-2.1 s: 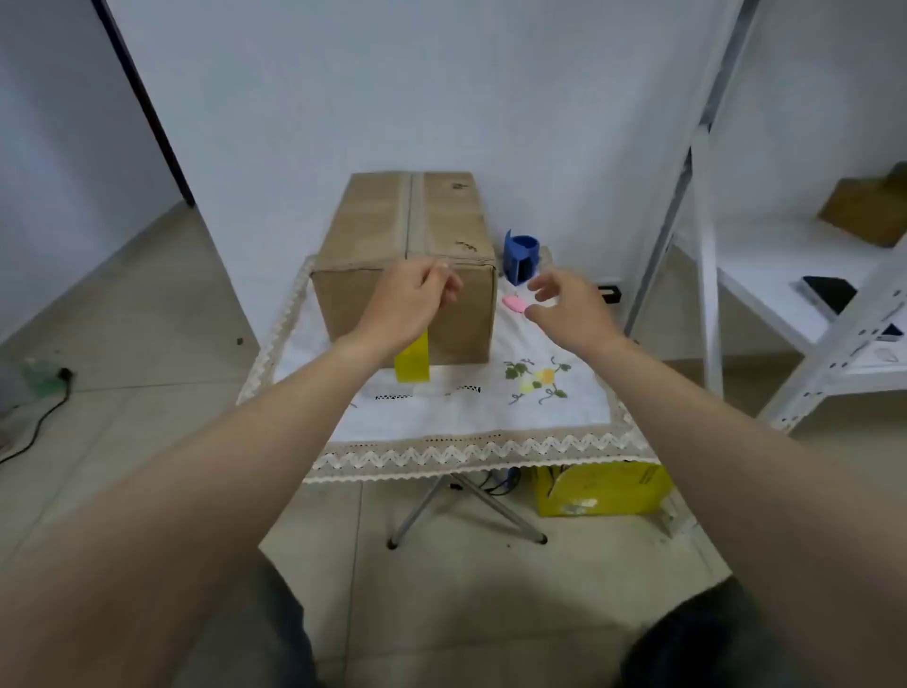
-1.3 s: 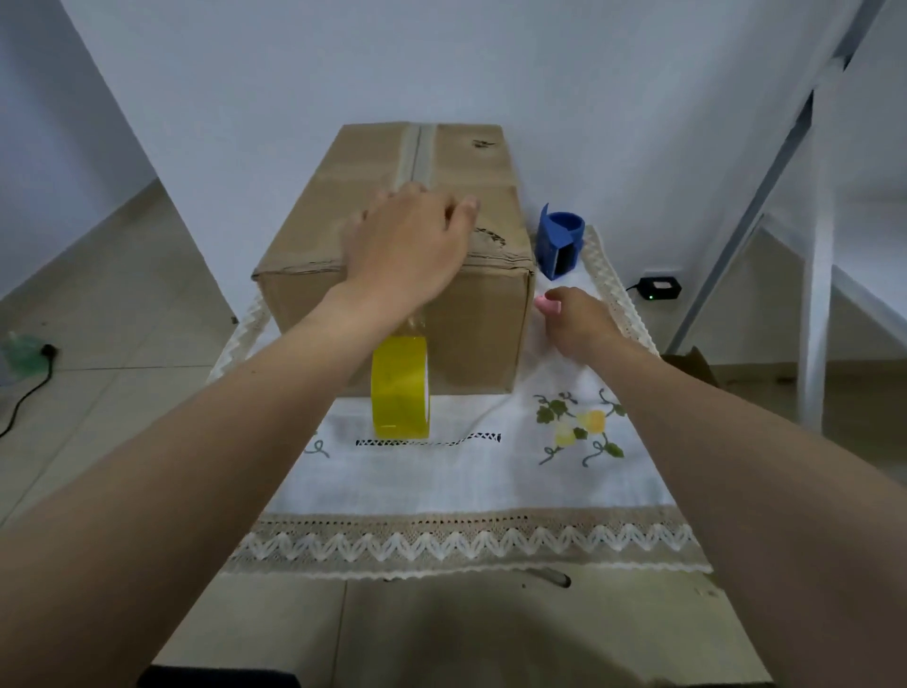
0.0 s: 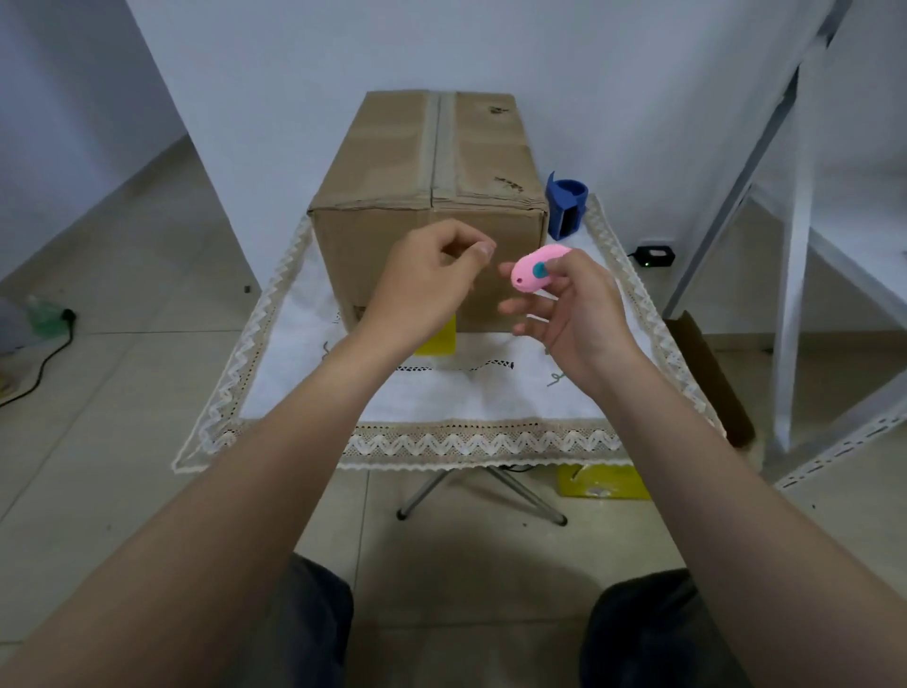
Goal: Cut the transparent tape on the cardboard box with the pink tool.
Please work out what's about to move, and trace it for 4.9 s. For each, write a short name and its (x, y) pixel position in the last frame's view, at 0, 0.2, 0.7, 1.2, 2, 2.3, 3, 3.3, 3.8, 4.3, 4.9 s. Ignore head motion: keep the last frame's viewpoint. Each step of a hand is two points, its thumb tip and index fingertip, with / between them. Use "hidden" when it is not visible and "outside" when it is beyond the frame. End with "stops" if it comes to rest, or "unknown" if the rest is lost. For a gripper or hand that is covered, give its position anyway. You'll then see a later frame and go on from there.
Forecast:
pink mini box cutter: (539, 268) (515, 256) (497, 255) (539, 243) (529, 250) (531, 251) (525, 249) (523, 245) (489, 260) (491, 255) (494, 252)
yellow tape roll: (441, 336) (441, 336) (441, 336) (441, 336) (441, 336) (441, 336) (441, 336) (441, 336) (434, 308) stops
left hand: (483, 245)/(495, 253) (458, 231)/(470, 240) (470, 251)/(491, 272) (516, 258)/(529, 279) (506, 248)/(522, 263) (513, 259)/(523, 287) (519, 259)/(530, 280) (390, 232)/(408, 259) (429, 271)/(438, 300) (428, 256)/(418, 281) (432, 256)/(421, 287)
right hand: (542, 272)/(530, 264) (516, 260)/(516, 271) (498, 249)/(495, 267) (528, 232)/(521, 252) (522, 258)/(507, 240) (527, 251)/(507, 243) (524, 232)/(496, 242) (517, 234)/(502, 237) (488, 251)/(485, 259) (488, 253)/(490, 260) (482, 247)/(498, 264)

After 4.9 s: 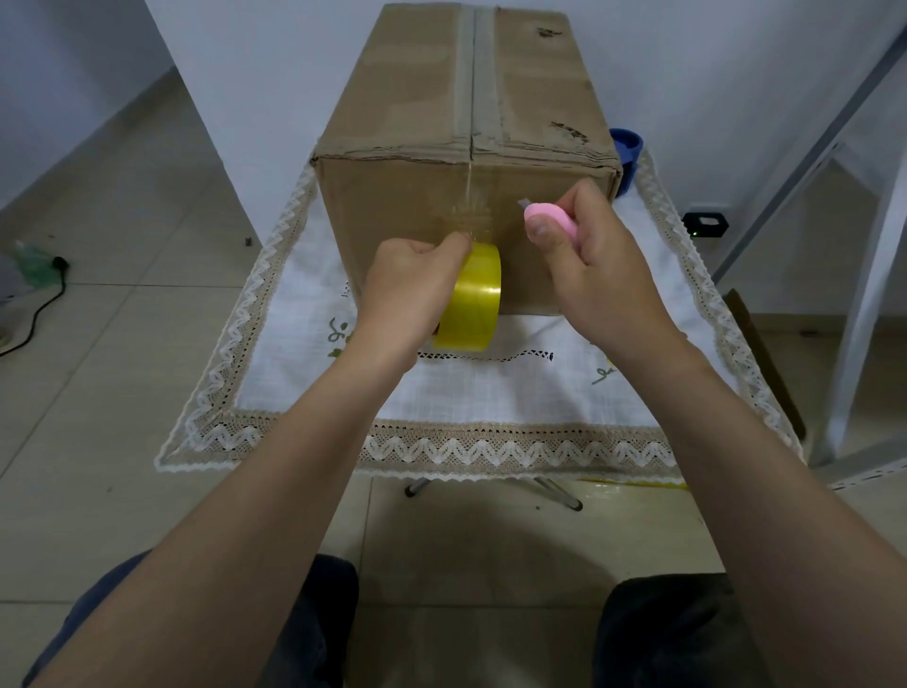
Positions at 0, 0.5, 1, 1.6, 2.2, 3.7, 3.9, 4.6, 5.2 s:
pink mini box cutter: (551, 223) (532, 227) (491, 229) (495, 236) (516, 237) (479, 260) (477, 257) (481, 260) (507, 263)
yellow tape roll: (469, 296) (471, 295) (465, 300) (463, 325) stops
left hand: (467, 224)/(451, 263) (473, 248)/(444, 310) (460, 230)/(428, 280) (468, 255)/(442, 289) (456, 267)/(434, 277) (456, 273)/(470, 246) (453, 275)/(469, 245) (455, 267)/(468, 243) (458, 261)/(468, 243)
right hand: (534, 215)/(553, 238) (512, 228)/(504, 230) (473, 228)/(469, 227) (479, 237)/(474, 236) (496, 236)/(494, 228) (458, 261)/(477, 255) (457, 261)/(478, 254) (463, 260)/(479, 256) (487, 262)/(501, 260)

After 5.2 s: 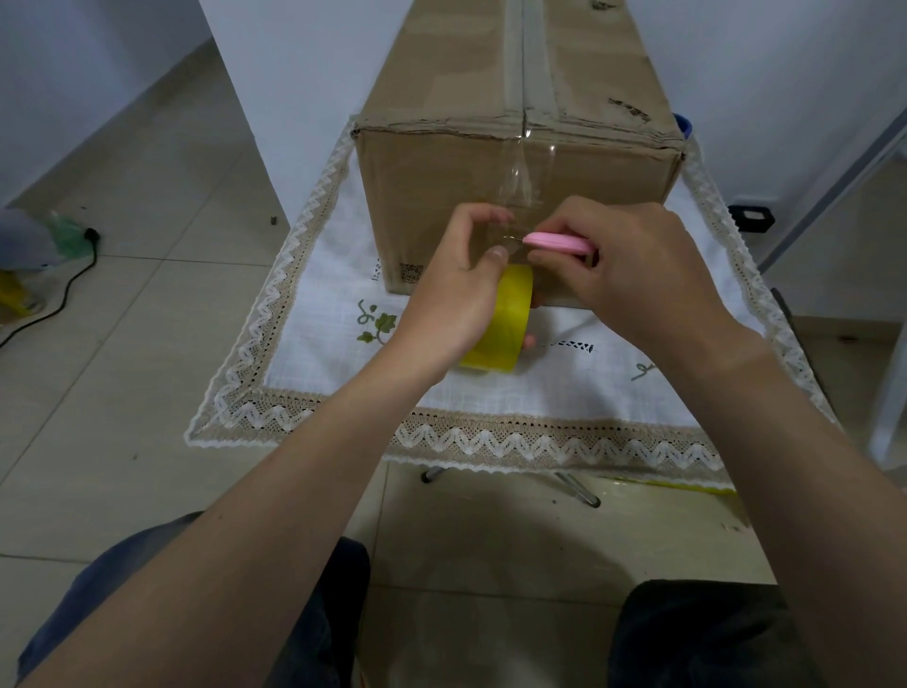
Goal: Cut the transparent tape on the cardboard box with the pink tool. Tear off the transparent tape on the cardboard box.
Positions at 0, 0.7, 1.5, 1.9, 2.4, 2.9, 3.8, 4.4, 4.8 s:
pink mini box cutter: (558, 245) (595, 270) hidden hidden hidden (658, 319) stops
yellow tape roll: (499, 316) (503, 318) (507, 322) (506, 329) (523, 318) (687, 332) (720, 297) stops
left hand: (501, 243)/(512, 224) (505, 247)/(515, 223) (512, 252)/(520, 219) (516, 257)/(520, 215) (509, 241)/(524, 211) (510, 214)/(519, 219) (506, 209)/(516, 221) (499, 212)/(516, 227) (500, 222)/(513, 233)
right hand: (533, 245)/(546, 243) (572, 268)/(584, 279) (536, 239)/(540, 253) (510, 242)/(518, 261) (526, 287)/(538, 256) (646, 301)/(661, 262) (665, 204)/(681, 229) (529, 213)/(522, 242) (519, 215)/(526, 251)

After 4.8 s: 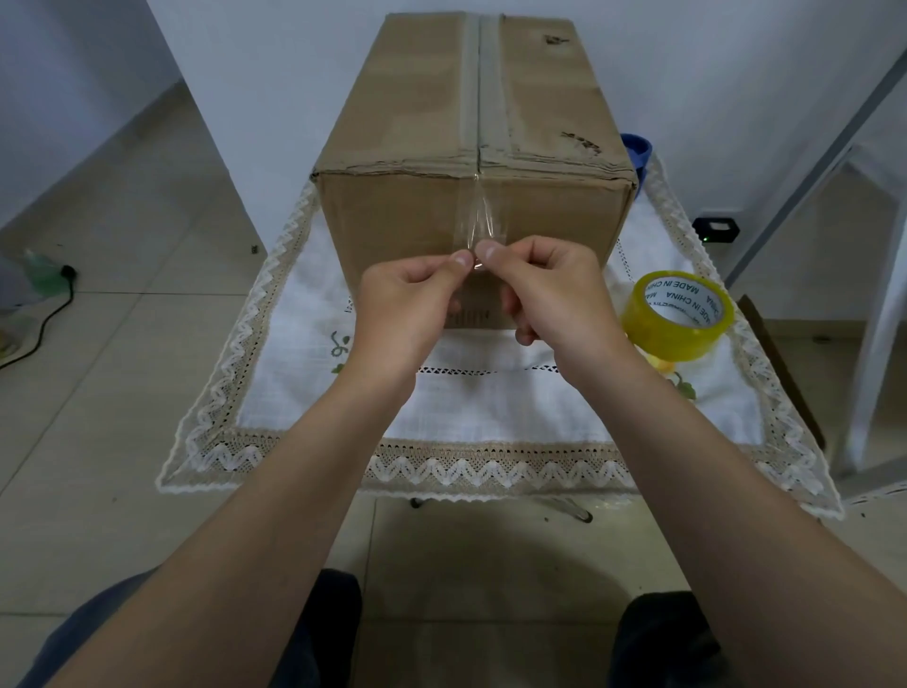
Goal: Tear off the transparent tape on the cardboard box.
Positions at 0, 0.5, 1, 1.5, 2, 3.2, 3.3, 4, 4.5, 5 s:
left hand: (464, 252)/(476, 261) (466, 249)/(477, 255) (470, 231)/(480, 274) (507, 169)/(501, 137) (502, 161)/(507, 138) (489, 184)/(494, 140) (489, 186)/(494, 140) (484, 196)/(494, 136) (489, 150)/(492, 135) (489, 173)/(486, 135)
right hand: (482, 244)/(490, 278) (486, 238)/(485, 263) (483, 231)/(486, 262) (483, 235)/(492, 270) (486, 245)/(492, 275) (483, 241)/(492, 273) (483, 245)/(489, 270) (549, 185)/(542, 242) (496, 138)/(494, 149) (495, 166)/(492, 153)

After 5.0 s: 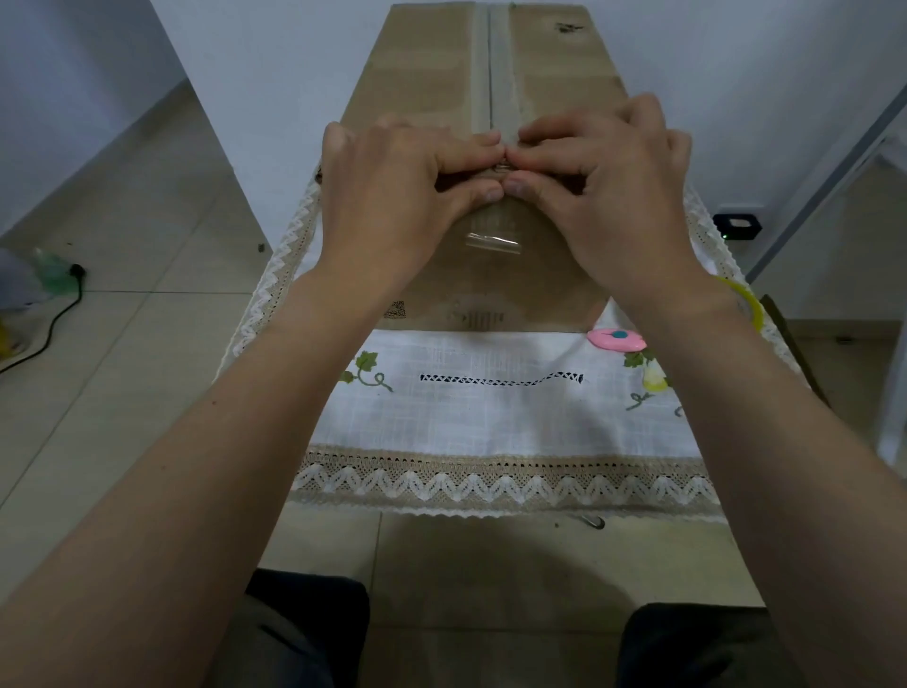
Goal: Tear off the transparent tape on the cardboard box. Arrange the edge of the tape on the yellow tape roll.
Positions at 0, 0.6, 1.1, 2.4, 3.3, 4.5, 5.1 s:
left hand: (503, 168)/(500, 127) (502, 223)/(501, 139) (490, 262)/(489, 141) (471, 227)/(482, 123) (494, 180)/(481, 132) (505, 231)/(476, 150) (519, 253)/(535, 238)
right hand: (510, 160)/(506, 146) (503, 208)/(512, 140) (491, 268)/(518, 149) (486, 170)/(520, 164) (508, 172)/(524, 169) (504, 248)/(523, 163) (665, 244)/(664, 208)

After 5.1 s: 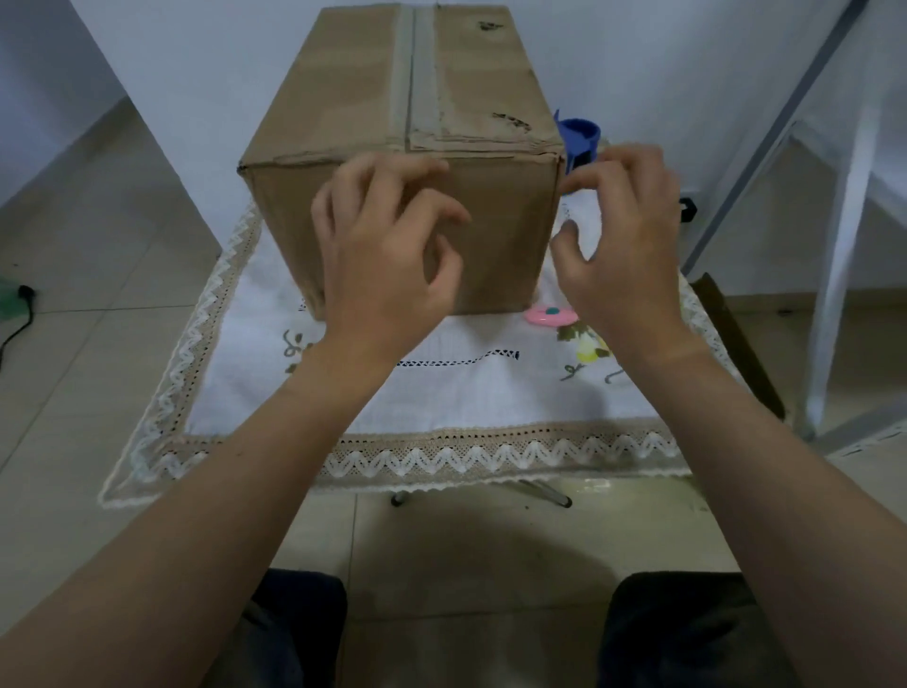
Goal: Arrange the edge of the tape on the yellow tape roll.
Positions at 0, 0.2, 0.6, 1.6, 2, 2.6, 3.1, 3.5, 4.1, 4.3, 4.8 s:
yellow tape roll: (610, 289) (610, 289) (633, 264) (454, 345) (441, 363) (452, 352) (460, 327) (472, 327) (462, 327) stops
left hand: (436, 240)/(450, 225) (486, 274)/(511, 288) (510, 294)/(548, 299) (483, 387)/(457, 285) (467, 397)/(453, 298) (469, 360)/(452, 288) (467, 305)/(446, 354) (487, 304)/(448, 351) (467, 301)/(434, 348) stops
right hand: (571, 225)/(568, 191) (594, 272)/(587, 265) (619, 273)/(619, 238) (474, 293)/(467, 260) (472, 320)/(472, 316) (496, 304)/(495, 313) (508, 284)/(501, 297) (513, 291)/(505, 305) (501, 305)/(496, 315) (510, 302)/(503, 317) (509, 303)/(507, 327)

